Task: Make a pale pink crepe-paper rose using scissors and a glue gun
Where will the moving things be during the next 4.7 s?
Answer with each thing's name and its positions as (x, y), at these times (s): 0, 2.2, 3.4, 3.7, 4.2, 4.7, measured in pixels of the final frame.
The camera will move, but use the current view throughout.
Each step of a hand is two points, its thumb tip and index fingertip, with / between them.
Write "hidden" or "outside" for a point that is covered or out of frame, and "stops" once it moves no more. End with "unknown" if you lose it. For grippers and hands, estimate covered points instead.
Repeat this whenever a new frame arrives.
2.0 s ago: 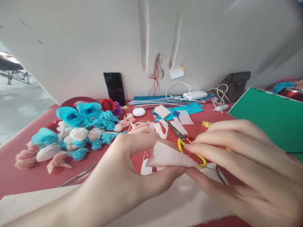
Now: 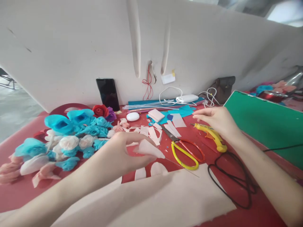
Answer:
pale pink paper rose on wire stem: (150, 149) (157, 155) (168, 135) (162, 137) stops
left hand: (153, 153)/(161, 154) (159, 161)/(171, 159) (165, 151)/(176, 145) (163, 146)/(175, 149) (161, 149)/(169, 153) (161, 149)/(171, 152)
right hand: (193, 115)/(193, 115) (182, 168)/(187, 169) (169, 149)/(173, 165) (163, 149)/(167, 164) (163, 158)/(158, 164) (170, 147)/(167, 167)

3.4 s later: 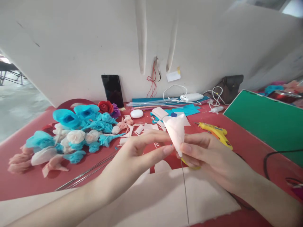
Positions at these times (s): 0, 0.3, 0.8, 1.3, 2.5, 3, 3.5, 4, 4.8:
pale pink paper rose on wire stem: (176, 131) (169, 133) (168, 133) (169, 134) (174, 141) (174, 141) (173, 139) (173, 139) (187, 163)
left hand: (173, 147)/(184, 142) (171, 142)/(183, 146) (168, 146)/(176, 150) (169, 145)/(178, 148) (175, 152)/(180, 159) (177, 155)/(186, 156) (173, 149)/(176, 157) (173, 151)/(177, 154) (172, 160)/(187, 153)
right hand: (177, 146)/(181, 161) (171, 146)/(174, 161) (171, 154)/(165, 160) (178, 143)/(173, 163) (175, 147)/(172, 153) (174, 145)/(173, 153) (188, 130)/(185, 143) (183, 148)/(173, 141) (172, 164)/(162, 157)

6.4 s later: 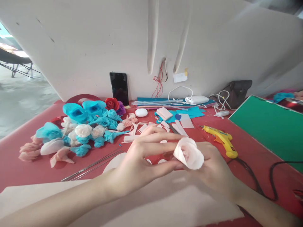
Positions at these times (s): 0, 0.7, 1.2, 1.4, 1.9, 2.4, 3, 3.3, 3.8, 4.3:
pale pink paper rose on wire stem: (188, 154) (178, 144) (179, 153) (181, 159) (177, 154) (190, 147) (194, 135) (189, 129) (186, 126) (186, 125)
left hand: (182, 164)/(188, 153) (178, 156)/(179, 170) (183, 162)/(191, 152) (181, 161)/(195, 157) (185, 165)/(190, 153) (164, 160)/(167, 164) (167, 165)/(168, 172) (169, 167)/(171, 172) (171, 168)/(169, 172) (163, 162)/(170, 168)
right hand: (175, 159)/(176, 169) (173, 159)/(175, 171) (172, 159)/(170, 165) (170, 164)/(170, 168) (173, 161)/(166, 155) (181, 142)/(176, 135) (182, 144)/(179, 142) (181, 142)/(182, 142) (181, 140)/(180, 138) (181, 139)/(181, 138)

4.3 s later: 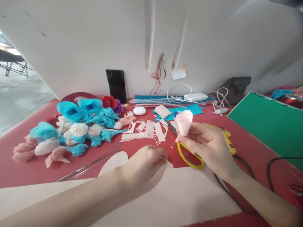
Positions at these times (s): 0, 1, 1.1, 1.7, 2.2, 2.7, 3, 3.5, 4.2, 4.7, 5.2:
pale pink paper rose on wire stem: (184, 122) (172, 143) (172, 143) (172, 141) (171, 135) (170, 133) (170, 133) (182, 137) (175, 173) (180, 155) (174, 144)
pale pink crepe-paper petal: (166, 165) (165, 133) (166, 133) (173, 132) (169, 135) (168, 134) (169, 134) (176, 141) (173, 174) (178, 141) (174, 137)
left hand: (162, 161)/(168, 166) (167, 138)/(182, 128) (168, 141)/(182, 127) (175, 148)/(182, 131) (174, 146)/(178, 148) (175, 149)/(180, 144) (175, 147)/(179, 149) (178, 162)/(180, 119) (183, 187)/(191, 157) (178, 163)/(181, 130) (184, 164)/(188, 153)
right hand: (179, 137)/(179, 136) (173, 153)/(170, 152) (173, 152)/(170, 152) (170, 153)/(171, 157) (172, 152)/(170, 146) (172, 150)/(169, 148) (172, 152)/(168, 146) (186, 155)/(183, 157) (193, 193)/(182, 186) (183, 166)/(179, 160) (179, 157)/(176, 154)

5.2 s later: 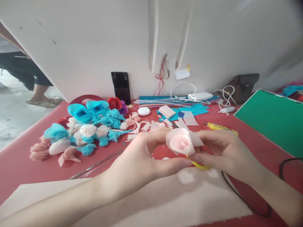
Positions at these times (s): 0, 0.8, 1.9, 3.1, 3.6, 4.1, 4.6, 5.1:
pale pink paper rose on wire stem: (181, 144) (176, 141) (176, 140) (187, 181) (189, 181) (187, 183) (187, 181) (187, 181)
pale pink crepe-paper petal: (182, 137) (177, 141) (178, 141) (187, 182) (189, 184) (186, 184) stops
left hand: (193, 163)/(196, 153) (185, 153)/(184, 151) (189, 152)/(186, 150) (187, 186)/(211, 180) (192, 188)/(216, 191) (193, 194)/(216, 194) (188, 186)/(208, 189) (203, 191)/(207, 184)
right hand: (186, 156)/(184, 153) (184, 159)/(180, 157) (185, 157)/(176, 151) (207, 194)/(201, 190) (211, 199)/(200, 192) (207, 197)/(197, 188) (208, 184)/(197, 180) (205, 192)/(202, 192)

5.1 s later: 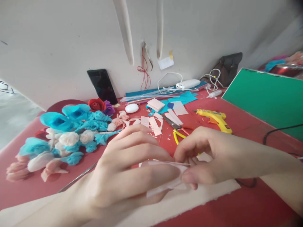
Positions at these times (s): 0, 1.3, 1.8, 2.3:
pale pink paper rose on wire stem: (166, 177) (162, 166) (150, 139) (117, 131)
pale pink crepe-paper petal: (164, 179) (163, 169) (150, 142) (118, 138)
left hand: (179, 186)/(183, 178) (162, 163)/(173, 162) (156, 140)/(158, 139) (126, 127)/(125, 129)
right hand: (184, 184)/(183, 184) (200, 111)/(202, 115) (218, 115)/(217, 115) (203, 130)/(214, 117)

